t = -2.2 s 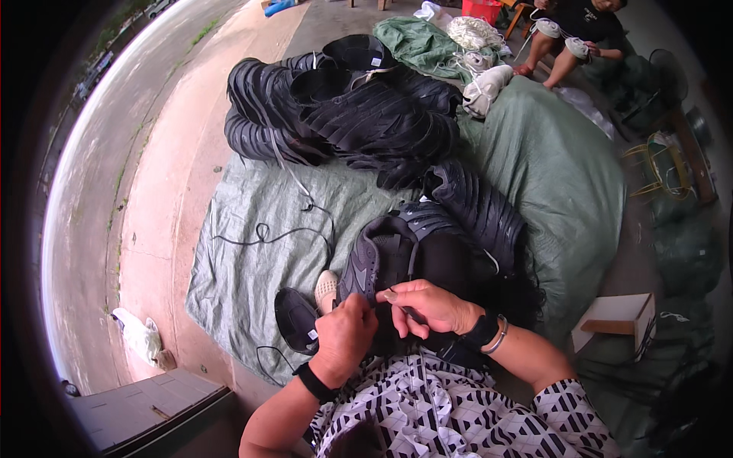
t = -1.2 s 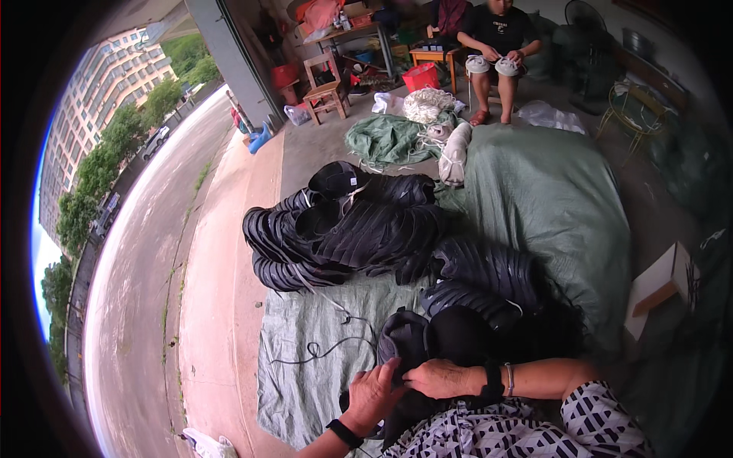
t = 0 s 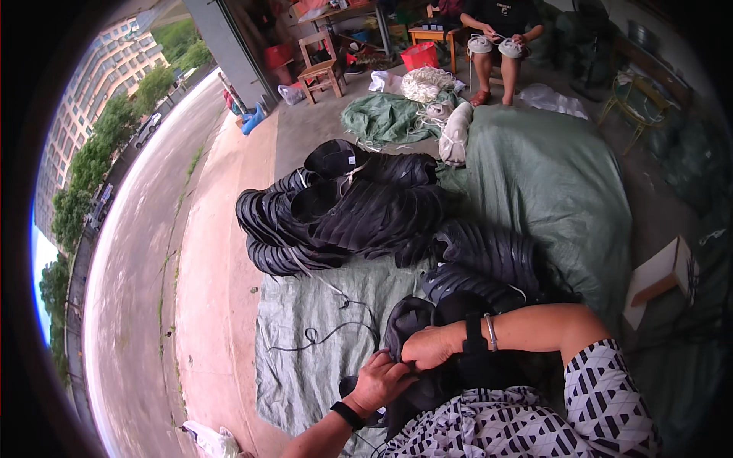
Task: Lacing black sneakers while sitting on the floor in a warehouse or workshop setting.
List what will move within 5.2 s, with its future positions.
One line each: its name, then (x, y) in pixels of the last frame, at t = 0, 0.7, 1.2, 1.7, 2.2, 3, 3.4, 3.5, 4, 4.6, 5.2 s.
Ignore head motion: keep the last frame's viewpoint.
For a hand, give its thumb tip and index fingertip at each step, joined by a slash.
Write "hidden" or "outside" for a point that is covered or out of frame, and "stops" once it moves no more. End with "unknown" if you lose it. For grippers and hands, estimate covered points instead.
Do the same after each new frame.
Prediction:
black sneaker upper: (410, 341) (413, 343) (410, 348) (423, 374) (423, 374) (411, 355) (415, 343) (413, 341) (413, 341) (413, 349) (413, 349)
black shoelace: (402, 363) (406, 363) (439, 301) (429, 300) (421, 323) (414, 306) (448, 302) (461, 300) (508, 291) (433, 349) (433, 347)
left hand: (412, 381)/(406, 372) (412, 379)/(409, 371) (414, 375)/(409, 362) (404, 308)/(418, 306) (406, 313)/(413, 303) (436, 365)/(402, 333) (437, 382)/(413, 346) (436, 384)/(417, 346) (447, 346)/(451, 344) (399, 387)/(407, 376) (408, 380)/(402, 374)
right hand: (421, 368)/(418, 366) (422, 370)/(419, 368) (448, 253)/(449, 248) (435, 274)/(432, 273) (405, 290)/(390, 305) (402, 258)/(395, 281) unknown

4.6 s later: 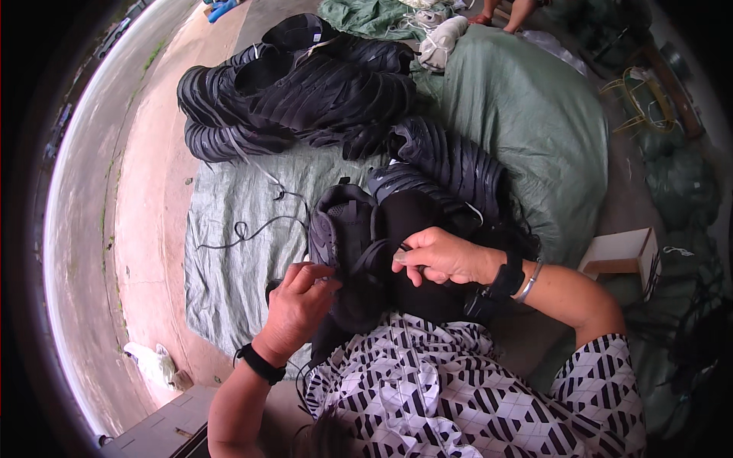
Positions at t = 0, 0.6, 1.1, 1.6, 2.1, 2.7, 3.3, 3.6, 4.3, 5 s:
black shoelace: (372, 254) (373, 252) (372, 239) (372, 228) (367, 222) (434, 277) (308, 284) (326, 299) (367, 289) (352, 282)
left hand: (326, 299)/(337, 286) (337, 291)/(331, 283) (368, 289)/(362, 276) (367, 296)/(360, 287) (362, 304)/(332, 288) (374, 279)/(365, 274) (116, 287)/(116, 298) (105, 365)/(104, 365) (337, 290)/(331, 303) (327, 276)/(331, 286)
right hand: (398, 255)/(397, 268) (391, 269)/(395, 281) (383, 212)/(394, 237) (359, 162)/(369, 189) (384, 203)/(404, 213) (502, 285)/(525, 269) (568, 231)/(565, 234) (588, 289)/(589, 289) (390, 274)/(396, 272) (380, 270)/(388, 273)

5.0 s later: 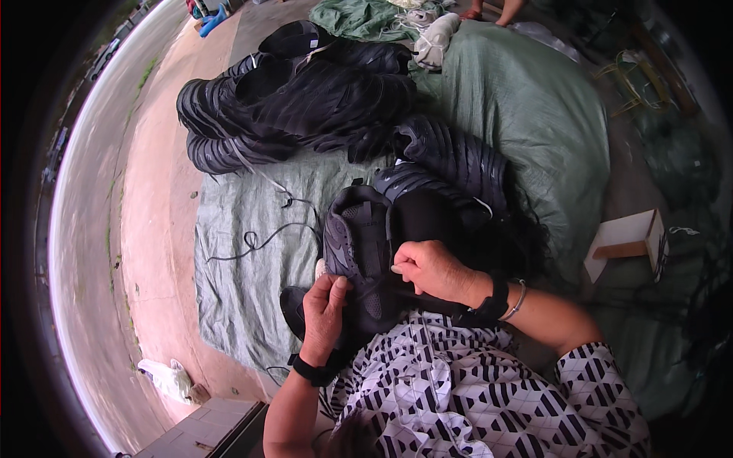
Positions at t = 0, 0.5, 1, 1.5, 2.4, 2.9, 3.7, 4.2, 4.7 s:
black sneaker upper: (361, 258) (362, 254) (362, 262) (353, 236) (370, 247) (365, 258) stops
black shoelace: (370, 284) (379, 284) (372, 263) (370, 241) (394, 256) (334, 238) (380, 269) stops
left hand: (344, 280)/(349, 289) (355, 278)/(348, 282) (347, 274)/(353, 268) (347, 250)/(348, 246) (379, 241)/(376, 241) (287, 215)/(292, 222) (274, 276)/(282, 271) (347, 284)/(332, 272) (334, 263)/(333, 265)
right hand: (397, 270)/(405, 272) (404, 268)/(404, 267) (402, 268)/(397, 263) (402, 269)/(387, 261) (410, 275)/(410, 265) (374, 268)/(385, 289) (478, 197)/(470, 208) (454, 199)/(450, 211) (410, 296)/(415, 288)

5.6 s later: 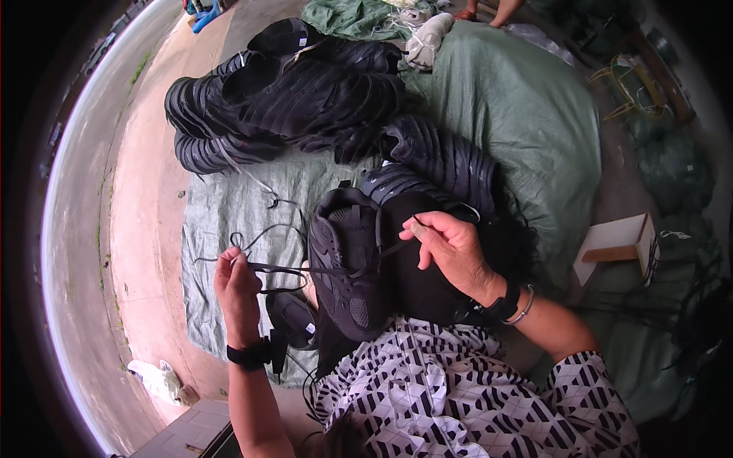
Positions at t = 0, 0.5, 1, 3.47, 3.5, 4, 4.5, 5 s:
black sneaker upper: (349, 263) (349, 263) (352, 262) (378, 268) stops
black shoelace: (326, 271) (364, 274) (362, 278) (338, 254) (338, 255) (356, 259) (361, 267) (358, 268)
left hand: (240, 252)/(240, 249) (274, 287)/(278, 274) (321, 282)/(324, 285) (321, 215)/(336, 222) (321, 214)/(336, 220) (212, 220)/(232, 226) (253, 268)/(275, 279) (320, 260)/(321, 281)
right hand: (413, 228)/(407, 225) (479, 237)/(478, 237) (387, 265)/(395, 262) (328, 257)/(335, 263) (327, 252)/(336, 265) (513, 148)/(507, 160) (519, 181)/(513, 185) (393, 242)/(393, 249)

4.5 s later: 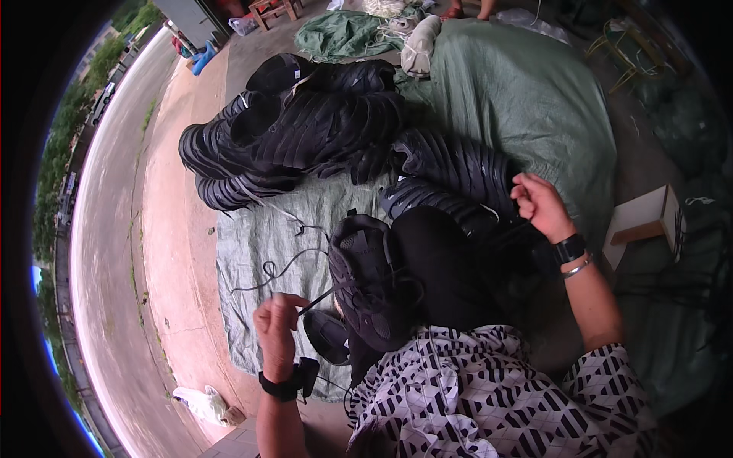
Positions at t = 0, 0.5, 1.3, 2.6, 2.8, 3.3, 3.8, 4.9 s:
black shoelace: (378, 284) (377, 285) (362, 288) (377, 286) (377, 287) (379, 286) (377, 288) (370, 276)
left hand: (280, 296)/(302, 303) (341, 281)/(345, 300) (342, 290)/(337, 294) (270, 316)/(281, 323) (290, 302)/(300, 308) (345, 294)/(349, 300) (346, 295)/(349, 302) (350, 290)/(347, 291)
right hand: (525, 177)/(519, 182) (405, 258)/(407, 264) (382, 304)/(396, 296) (487, 239)/(484, 248) (474, 229)/(466, 227) (397, 269)/(401, 267) (409, 277)/(409, 277) (398, 271)/(395, 270)

